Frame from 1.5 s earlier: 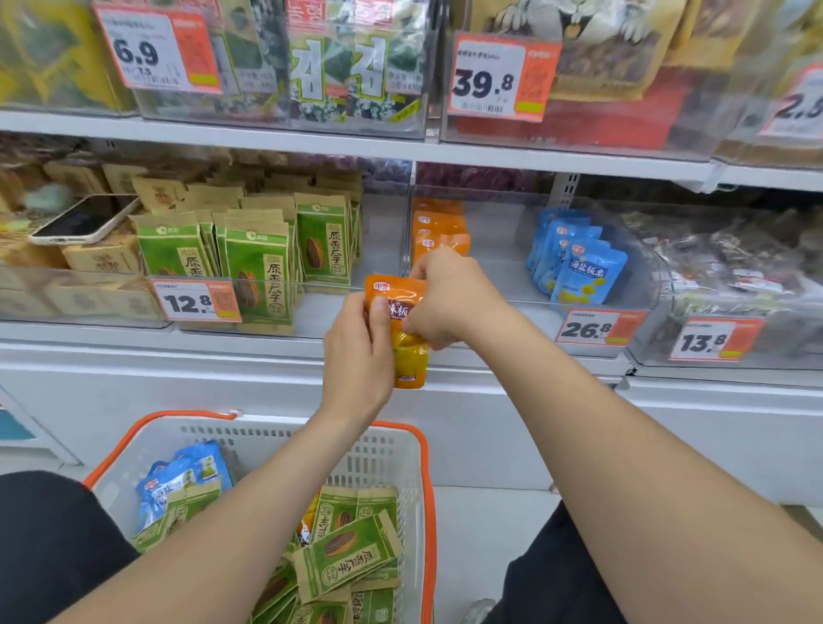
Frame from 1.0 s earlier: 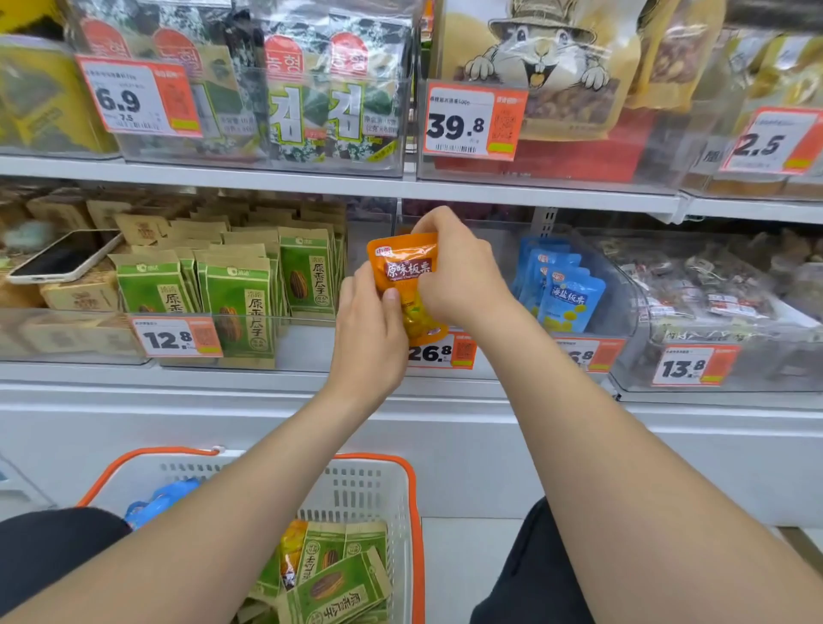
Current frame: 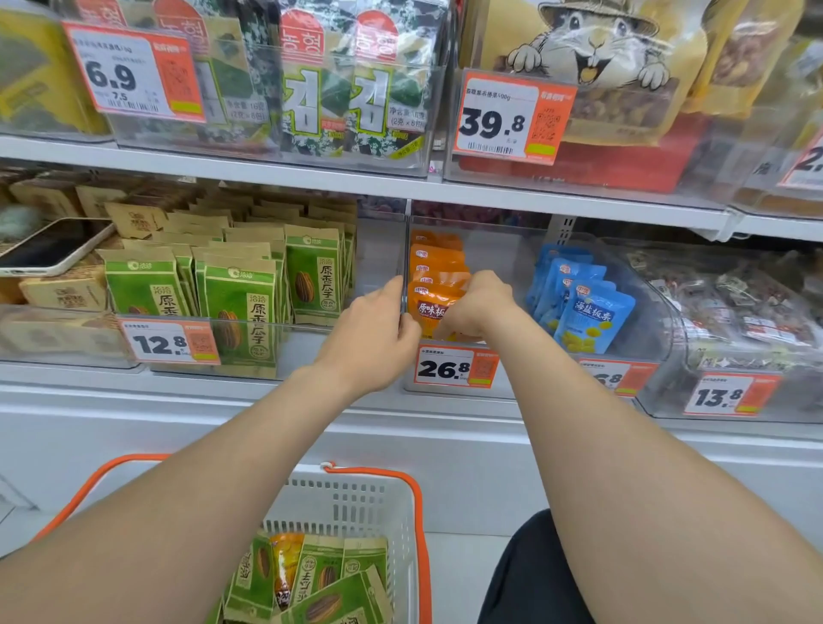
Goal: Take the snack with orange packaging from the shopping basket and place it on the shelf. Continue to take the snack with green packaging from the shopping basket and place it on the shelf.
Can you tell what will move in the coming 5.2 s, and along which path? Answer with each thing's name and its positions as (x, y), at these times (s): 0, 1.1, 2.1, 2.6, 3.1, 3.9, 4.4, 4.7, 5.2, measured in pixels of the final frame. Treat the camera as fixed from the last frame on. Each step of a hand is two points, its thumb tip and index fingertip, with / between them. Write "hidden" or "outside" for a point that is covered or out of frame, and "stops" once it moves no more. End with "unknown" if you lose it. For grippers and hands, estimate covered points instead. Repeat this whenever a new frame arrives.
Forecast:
green sunflower seed packet: hidden (233, 594) (236, 555) (282, 526) (260, 509) (280, 337) (324, 259) (311, 267) (307, 274)
left hand: (411, 310)/(417, 303) (319, 400)/(291, 418) (219, 605)/(244, 582) (270, 509)/(271, 505) (257, 421)/(242, 452) (229, 292)/(242, 321) (283, 306)/(204, 235) (259, 308)/(227, 249) (274, 304)/(212, 242)
right hand: (427, 334)/(455, 302) (351, 359)/(356, 368) (290, 473)/(277, 481) (312, 462)/(314, 469) (216, 540)/(280, 499) (313, 265)/(322, 302) (357, 235)/(370, 232) (336, 269)/(357, 241) (303, 299)/(364, 277)

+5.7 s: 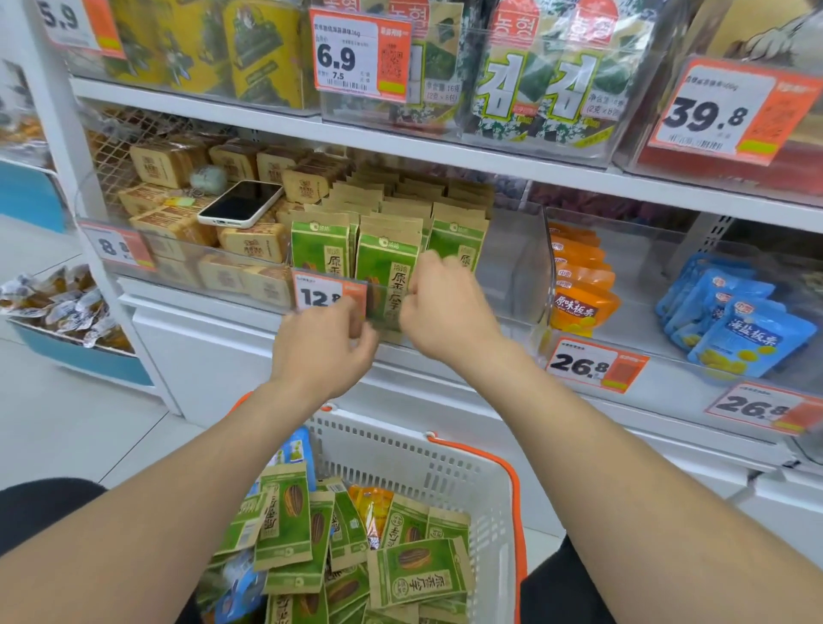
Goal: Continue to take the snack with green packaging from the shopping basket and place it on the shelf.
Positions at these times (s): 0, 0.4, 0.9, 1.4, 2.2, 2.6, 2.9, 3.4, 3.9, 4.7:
green sunflower seed packet: (244, 521) (234, 542) (272, 530) (353, 446) (383, 331) (470, 222) (458, 269) (449, 265) stops
green sunflower seed packet: (284, 516) (284, 516) (284, 516) (284, 516) (284, 516) (284, 516) (284, 516) (284, 516) (284, 516) (304, 515)
left hand: (365, 324)/(350, 337) (269, 493)/(299, 492) (302, 479)/(310, 481) (317, 400)/(328, 400) (347, 289)/(368, 313) (382, 288)/(398, 272) (397, 325)/(415, 287) (391, 333)/(416, 292) (372, 348)/(380, 334) (287, 532)/(336, 498)
right hand: (419, 299)/(419, 285) (369, 445)/(371, 455) (369, 448)/(356, 447) (402, 485)/(354, 407) (374, 315)/(391, 296) (480, 226)/(490, 211) (462, 264)/(478, 254) (437, 276)/(497, 249) (442, 272)/(453, 282) (357, 432)/(364, 431)

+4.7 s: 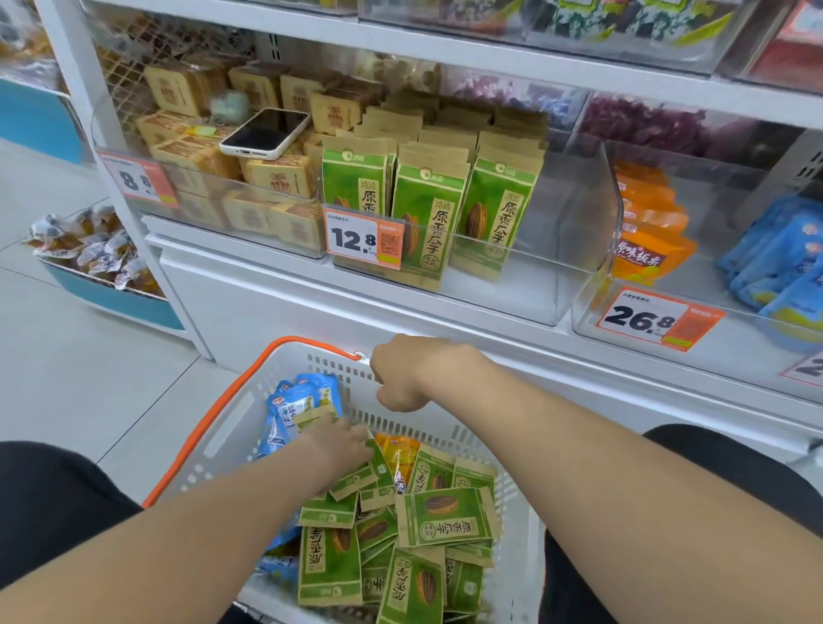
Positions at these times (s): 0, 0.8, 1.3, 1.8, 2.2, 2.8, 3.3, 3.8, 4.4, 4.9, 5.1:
green sunflower seed packet: (339, 457) (422, 348) (480, 250) (548, 176) (516, 222) (510, 204) (513, 211) stops
green sunflower seed packet: (328, 507) (328, 507) (328, 507) (328, 507) (328, 507) (328, 507) (328, 507) (328, 507) (360, 474) (424, 373) (433, 349)
left hand: (321, 471)/(367, 442) (442, 333)/(402, 319) (410, 202)/(424, 234) (438, 250)/(455, 226) (443, 258)/(462, 229) (437, 262)/(457, 230) (421, 286)/(422, 277) (339, 434)/(367, 432) (339, 486)/(371, 462) (397, 353)/(406, 362) (395, 323)/(416, 335)
right hand: (393, 379)/(401, 378) (443, 328)/(449, 330) (446, 235)/(459, 238) (516, 188)/(540, 170) (500, 246)/(527, 227) (479, 221)/(505, 226) (471, 233)/(490, 240) (413, 381)/(416, 382) (404, 390)/(404, 389) (476, 334)/(481, 334) (443, 317)/(463, 336)

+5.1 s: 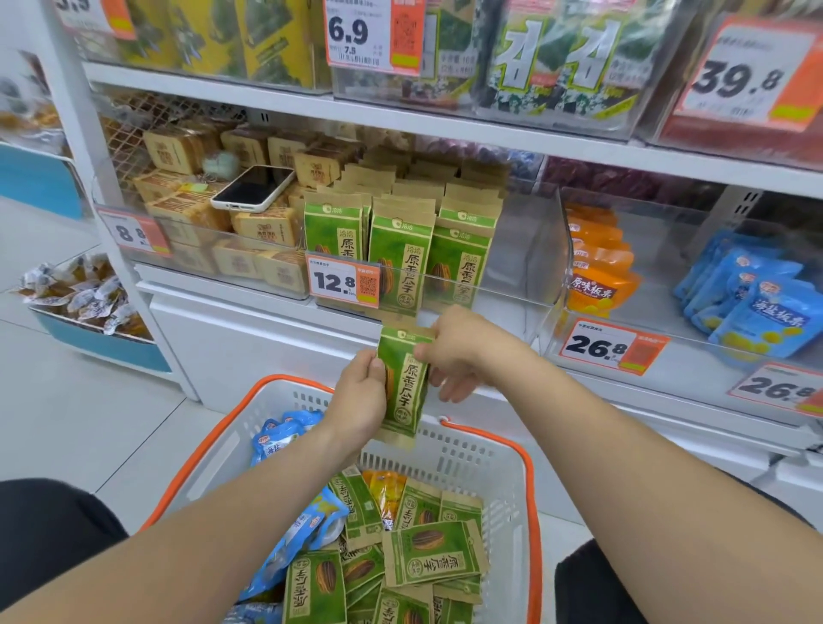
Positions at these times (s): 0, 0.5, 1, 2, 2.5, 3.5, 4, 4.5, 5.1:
green sunflower seed packet: (403, 381) (419, 298) (499, 201) (459, 267) (455, 280) stops
green sunflower seed packet: hidden hidden hidden hidden (225, 571) (230, 540) (371, 429) (423, 372) (452, 274)
left hand: (374, 358)/(395, 369) (459, 324)/(410, 274) (446, 311)/(417, 250) (418, 318)/(410, 294) (347, 451)/(324, 461) (250, 560)/(245, 524) (354, 465)/(368, 385) (415, 416)/(420, 333) (427, 264)/(433, 277)
right hand: (418, 351)/(438, 368) (421, 297)/(430, 296) (499, 223)/(508, 201) (463, 259)/(499, 231) (381, 430)/(383, 433) (347, 488)/(350, 495) (393, 473)/(376, 388) (437, 416)/(431, 340) (463, 260)/(475, 258)

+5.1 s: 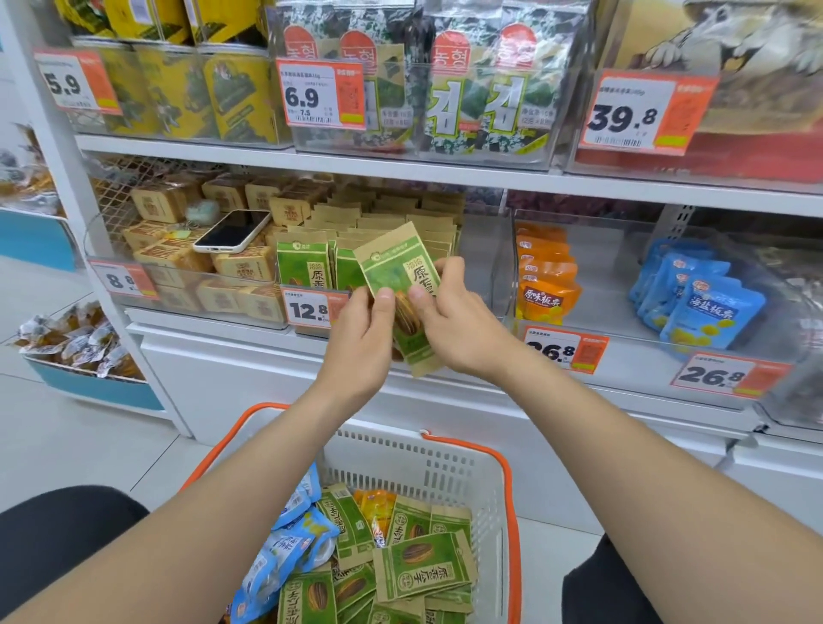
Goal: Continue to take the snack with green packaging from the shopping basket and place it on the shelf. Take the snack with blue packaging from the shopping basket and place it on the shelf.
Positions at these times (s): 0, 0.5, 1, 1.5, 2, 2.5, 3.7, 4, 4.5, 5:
green sunflower seed packet: (405, 296) (410, 269) (427, 268) (415, 296) stops
blue snack pouch: hidden hidden hidden hidden (304, 539) (300, 553) (398, 446) (486, 343) (662, 284) (700, 318)
left hand: (383, 289)/(392, 300) (388, 251)/(393, 268) (380, 324)/(380, 289) (386, 338)/(379, 304) (365, 363)/(361, 367) (271, 559)/(294, 544) (394, 422)/(405, 422) (439, 337)/(459, 370) (587, 353)/(595, 315) (619, 374)/(631, 336)
right hand: (412, 283)/(426, 280) (424, 236)/(421, 238) (432, 262)/(447, 244) (399, 295)/(433, 295) (404, 317)/(423, 281) (379, 499)/(373, 499) (402, 462)/(396, 417) (477, 357)/(485, 306) (670, 292)/(670, 260) (728, 322)/(712, 306)

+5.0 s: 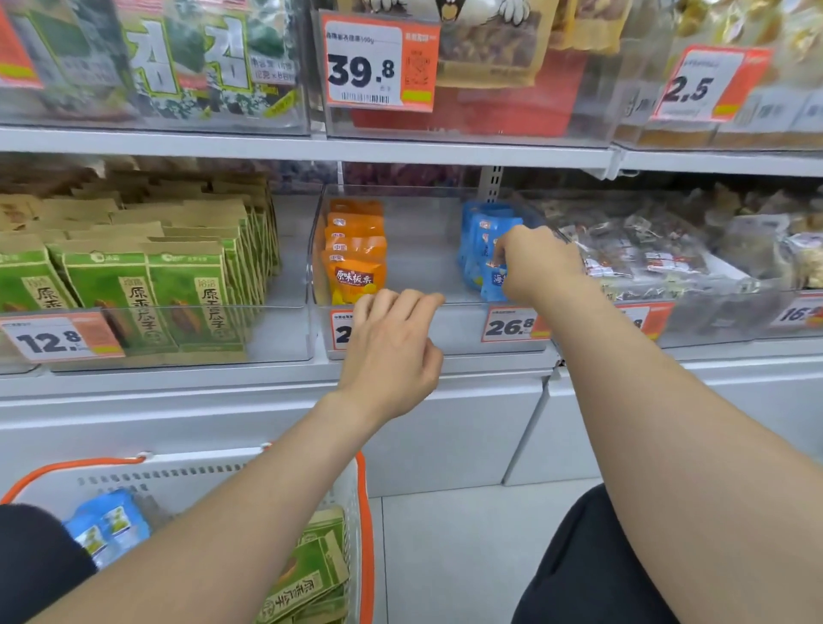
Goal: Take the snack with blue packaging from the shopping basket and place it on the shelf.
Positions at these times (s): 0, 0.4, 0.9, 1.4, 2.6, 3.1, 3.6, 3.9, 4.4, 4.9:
blue snack pouch: (499, 273) (503, 275) (527, 281) (527, 281) (527, 281) (527, 281) (527, 281) (527, 281) (527, 281) hidden
blue snack pouch: hidden hidden hidden hidden hidden (268, 499) (383, 484) (399, 438) (438, 263) (494, 282)
white shopping basket with orange handles: (199, 547) (199, 547) (199, 547) (199, 547) (339, 604) (355, 585) stops
left hand: (425, 342)/(434, 302) (428, 342)/(431, 300) (404, 359)/(426, 301) (320, 370)/(356, 298) (309, 492)/(329, 478) (320, 504)/(333, 499) (356, 441)/(334, 483) (386, 386)/(379, 409) (394, 284)/(402, 221) (459, 288)/(452, 265)
right hand: (516, 273)/(506, 260) (527, 264)/(531, 245) (443, 296)/(447, 273) (395, 458)/(396, 441) (358, 491)/(348, 497) (352, 578)/(357, 571) (399, 509)/(404, 474) (384, 437)/(395, 418) (415, 254)/(459, 252) (490, 295)/(491, 278)

